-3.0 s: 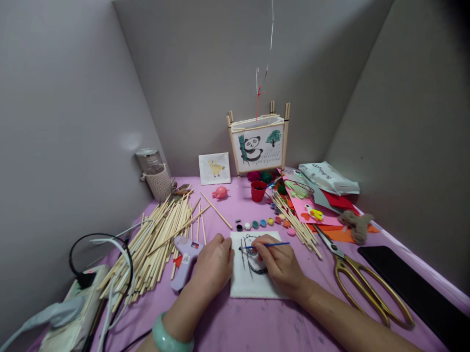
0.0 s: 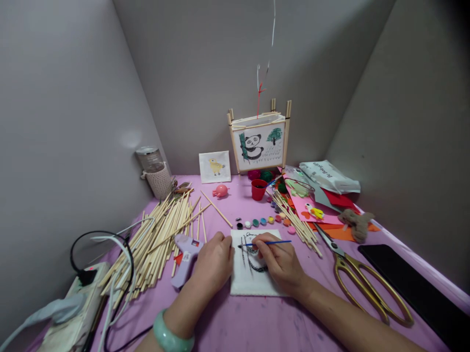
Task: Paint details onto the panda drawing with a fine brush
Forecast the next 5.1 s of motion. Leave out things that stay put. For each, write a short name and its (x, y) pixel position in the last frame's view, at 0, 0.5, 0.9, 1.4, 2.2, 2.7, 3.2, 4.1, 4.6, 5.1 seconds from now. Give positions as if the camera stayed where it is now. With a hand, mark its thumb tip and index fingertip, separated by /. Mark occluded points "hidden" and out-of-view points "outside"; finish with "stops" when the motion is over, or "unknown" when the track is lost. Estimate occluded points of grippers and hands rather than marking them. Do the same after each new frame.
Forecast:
fine blue paintbrush: (267, 243) (266, 243) (265, 243) (267, 243) (272, 223) (259, 218) (275, 222) (282, 247) (280, 248) (274, 252)
right hand: (260, 243)/(253, 250) (259, 243)/(252, 248) (258, 243)/(252, 247) (259, 244)/(252, 246) (265, 222)/(259, 233) (252, 219)/(249, 226) (267, 221)/(259, 228) (274, 245)/(264, 255) (274, 245)/(266, 256) (267, 250)/(260, 262)

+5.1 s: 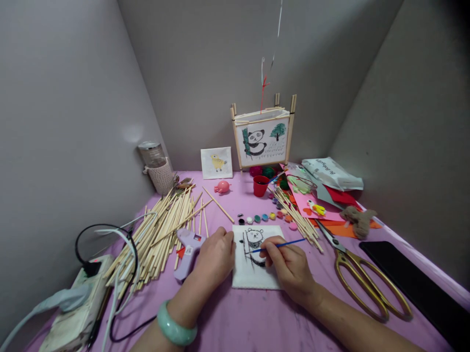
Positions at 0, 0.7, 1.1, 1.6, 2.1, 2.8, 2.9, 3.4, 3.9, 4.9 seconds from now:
fine blue paintbrush: (276, 246) (273, 247) (273, 247) (271, 247) (274, 246) (273, 246) (273, 246) (280, 228) (259, 212) (273, 245)
right hand: (270, 245)/(262, 256) (266, 246)/(263, 261) (266, 245)/(262, 259) (266, 247)/(260, 260) (267, 244)/(261, 259) (266, 246)/(259, 258) (266, 245)/(261, 259) (272, 227)/(264, 236) (252, 213)/(250, 223) (265, 245)/(261, 258)

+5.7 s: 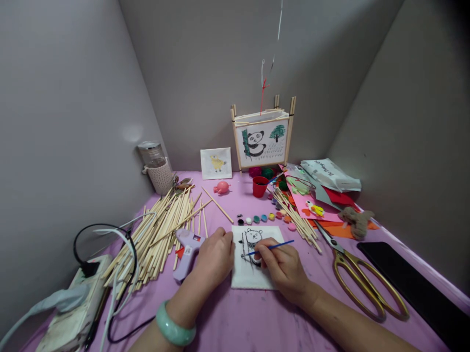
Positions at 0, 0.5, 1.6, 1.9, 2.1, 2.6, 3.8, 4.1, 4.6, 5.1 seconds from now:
fine blue paintbrush: (269, 247) (271, 245) (267, 220) (257, 215) (257, 214) (277, 249) (270, 250) stops
right hand: (263, 247)/(260, 263) (264, 245)/(261, 261) (260, 219)/(256, 230) (252, 215)/(249, 224) (252, 213)/(249, 222) (270, 249)/(265, 262) (264, 249)/(260, 261) stops

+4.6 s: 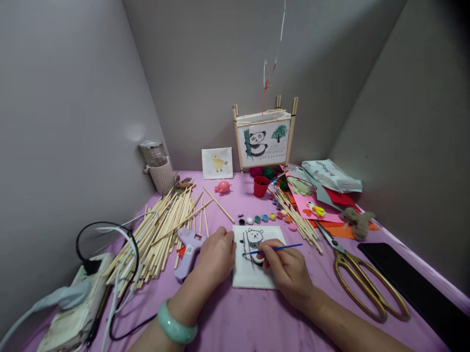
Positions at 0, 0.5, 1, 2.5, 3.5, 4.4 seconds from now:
right hand: (266, 248)/(261, 263) (266, 247)/(261, 259) (266, 249)/(261, 263) (266, 242)/(259, 252) (264, 247)/(260, 260) (263, 249)/(261, 268)

